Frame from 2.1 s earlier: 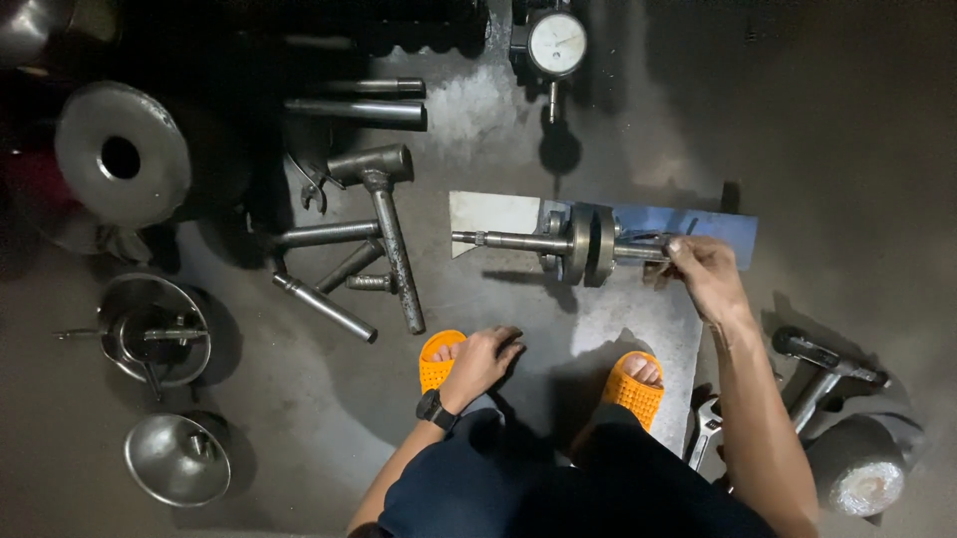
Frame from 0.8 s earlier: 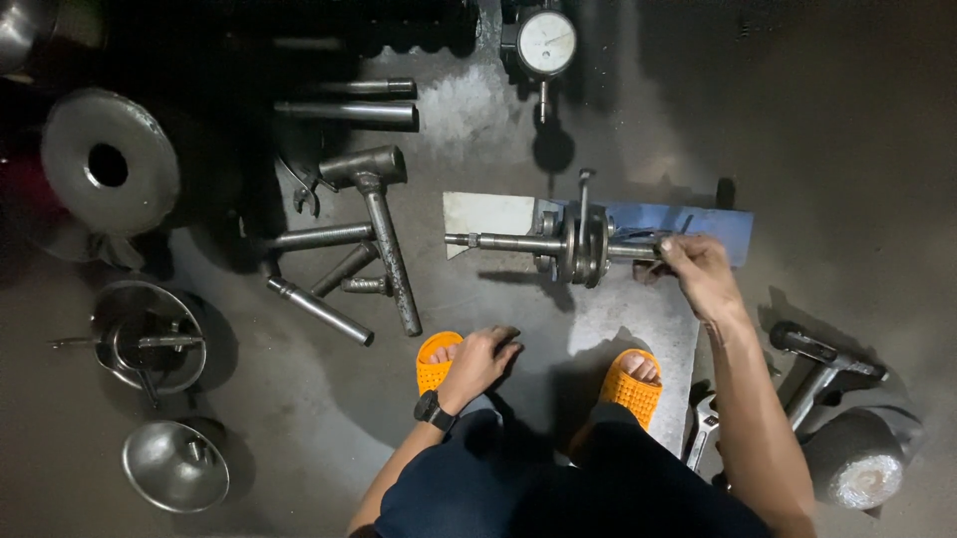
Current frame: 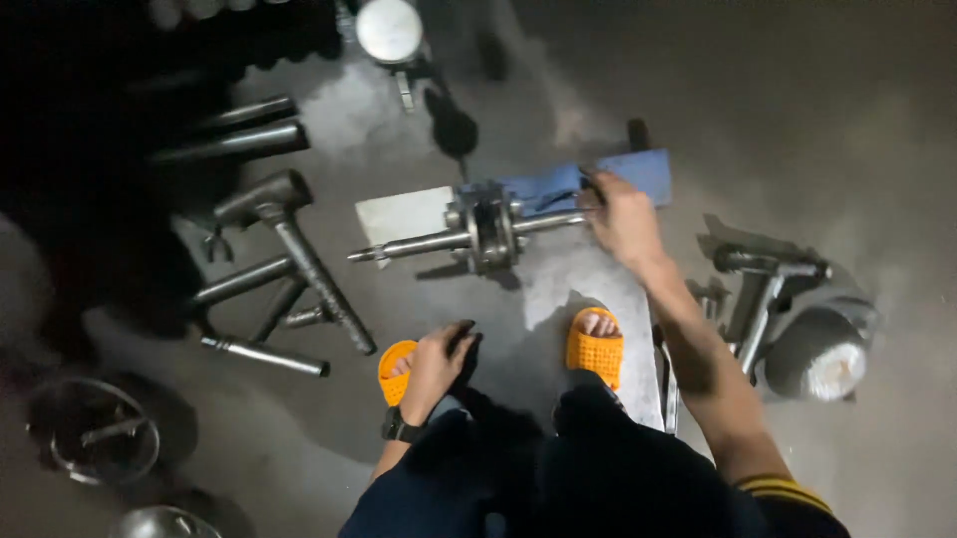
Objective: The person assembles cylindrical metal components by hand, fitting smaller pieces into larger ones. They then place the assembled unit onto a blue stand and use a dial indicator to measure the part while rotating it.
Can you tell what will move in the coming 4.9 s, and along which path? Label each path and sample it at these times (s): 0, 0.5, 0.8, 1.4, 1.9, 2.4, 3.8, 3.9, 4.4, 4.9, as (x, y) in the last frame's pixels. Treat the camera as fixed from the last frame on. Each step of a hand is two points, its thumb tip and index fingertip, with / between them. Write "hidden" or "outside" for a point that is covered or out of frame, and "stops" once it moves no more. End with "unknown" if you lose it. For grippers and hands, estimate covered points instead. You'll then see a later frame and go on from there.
dial indicator on magnetic stand: (389, 30) (389, 30) (389, 30) (389, 30) (413, 43) (416, 45) (410, 165) (406, 164) (392, 159) (388, 161)
left hand: (475, 336)/(472, 325) (480, 335)/(480, 321) (475, 333)/(473, 321) (374, 208)/(377, 212) (391, 60)/(394, 59) (427, 64)/outside (402, 157)/(389, 153) (364, 141)/(372, 154) (398, 107)/(404, 125) (395, 106)/(400, 128)
right hand: (584, 217)/(592, 184) (553, 227)/(556, 198) (555, 192)/(580, 207) (612, 202)/(615, 190) (584, 266)/(581, 256) (606, 213)/(589, 207) (570, 214)/(568, 213) (569, 215)/(566, 213) (570, 216)/(570, 210) (567, 221)/(566, 216)

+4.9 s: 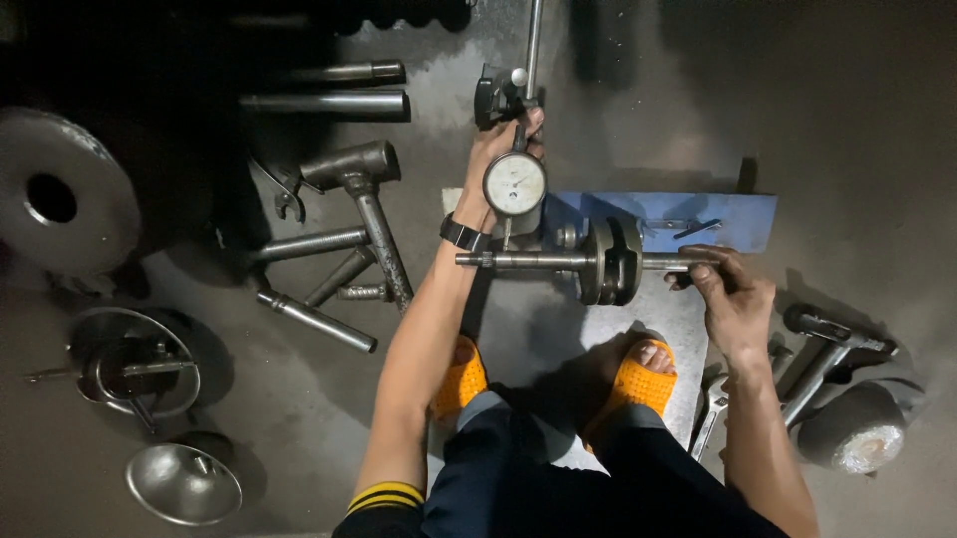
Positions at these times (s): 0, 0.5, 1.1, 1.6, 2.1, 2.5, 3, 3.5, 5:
left hand: (540, 110)/(535, 133) (504, 256)/(500, 220) (476, 140)/(492, 133) (497, 140)/(458, 102) (483, 141)/(478, 60) (476, 138)/(479, 59) stops
right hand: (690, 269)/(684, 261) (706, 262)/(687, 253) (721, 251)/(686, 250) (708, 251)/(679, 263) (693, 246)/(685, 290) (696, 249)/(688, 287) (688, 267)/(682, 277) (681, 283)/(688, 241) (691, 263)/(680, 264)

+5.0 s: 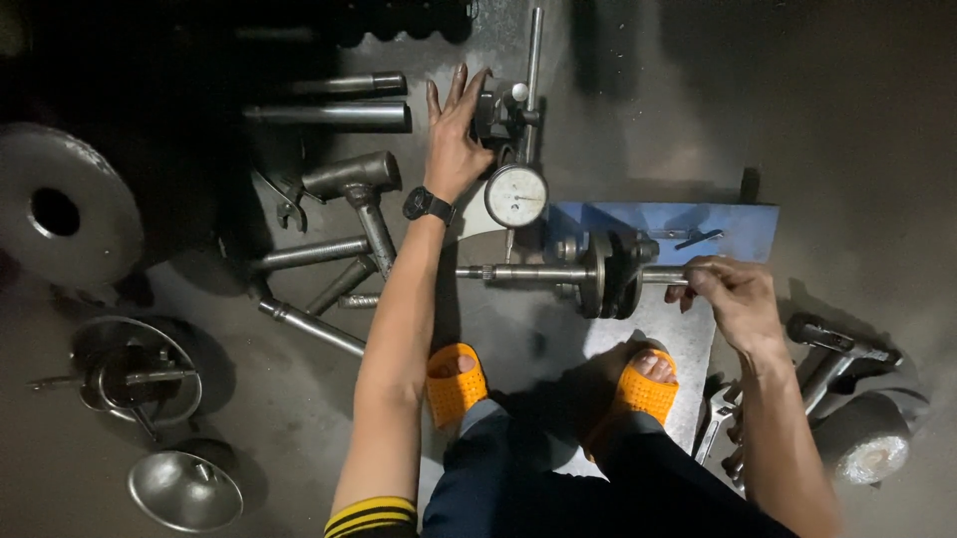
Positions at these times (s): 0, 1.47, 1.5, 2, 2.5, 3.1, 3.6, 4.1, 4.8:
steel crankshaft with connecting rod: (610, 273) (609, 276) (609, 276) (608, 275) (608, 275) (610, 274) (614, 285) (745, 504) (237, 473)
left hand: (479, 148)/(484, 71) (483, 149)/(485, 71) (482, 149)/(485, 71) (480, 151)/(485, 71) (477, 148)/(484, 71) (490, 256)/(478, 234) (519, 277)/(515, 273) (650, 482)/(677, 423) (216, 478)/(253, 460)
right hand: (695, 274)/(684, 276) (706, 268)/(684, 286) (706, 270)/(687, 290) (687, 288)/(688, 259) (695, 277)/(692, 287) (699, 288)/(703, 240) (662, 268)/(662, 220) (864, 511)/(737, 363) (299, 502)/(245, 408)

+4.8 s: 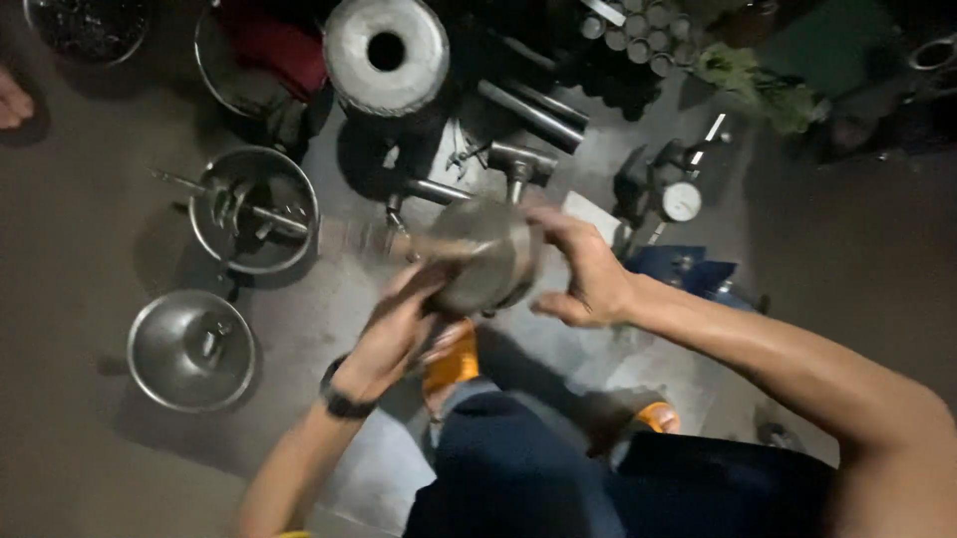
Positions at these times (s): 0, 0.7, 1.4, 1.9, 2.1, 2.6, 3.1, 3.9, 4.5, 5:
steel crankshaft with connecting rod: (478, 257) (315, 152) (324, 104) (322, 108) (333, 128) (331, 126) (439, 234) (788, 304) (731, 294) (704, 291)
metal hammer with cylindrical head: (516, 185) (555, 188) (426, 110) (441, 60) (437, 119) (531, 210) (524, 197) stops
left hand: (449, 258)/(463, 268) (287, 167)/(297, 172) (310, 99)/(318, 114) (305, 108)/(313, 125) (312, 110)/(320, 124) (318, 134)/(317, 126) (423, 256)/(429, 245) (730, 289)/(725, 282) (678, 283)/(681, 275) (648, 280)/(647, 280)
right hand: (539, 285)/(551, 198) (541, 152)/(550, 157) (391, 73)/(385, 75) (416, 52)/(413, 62) (405, 63)/(403, 79) (515, 178)/(529, 159) (548, 221)/(536, 186) (832, 332)/(836, 329) (765, 311)/(771, 302) (742, 307)/(746, 298)

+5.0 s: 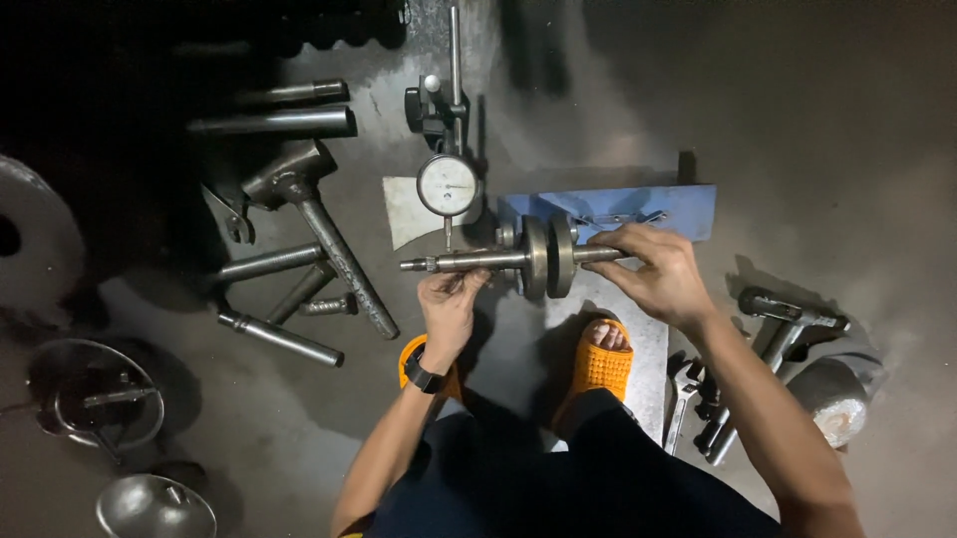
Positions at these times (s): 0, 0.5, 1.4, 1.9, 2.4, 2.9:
left hand: (483, 269)/(484, 267) (490, 288)/(487, 275) (501, 308)/(507, 298) stops
right hand: (591, 262)/(591, 251) (627, 245)/(625, 268) (635, 247)/(626, 257) (625, 273)/(626, 240) (614, 269)/(618, 244) (623, 272)/(621, 243)

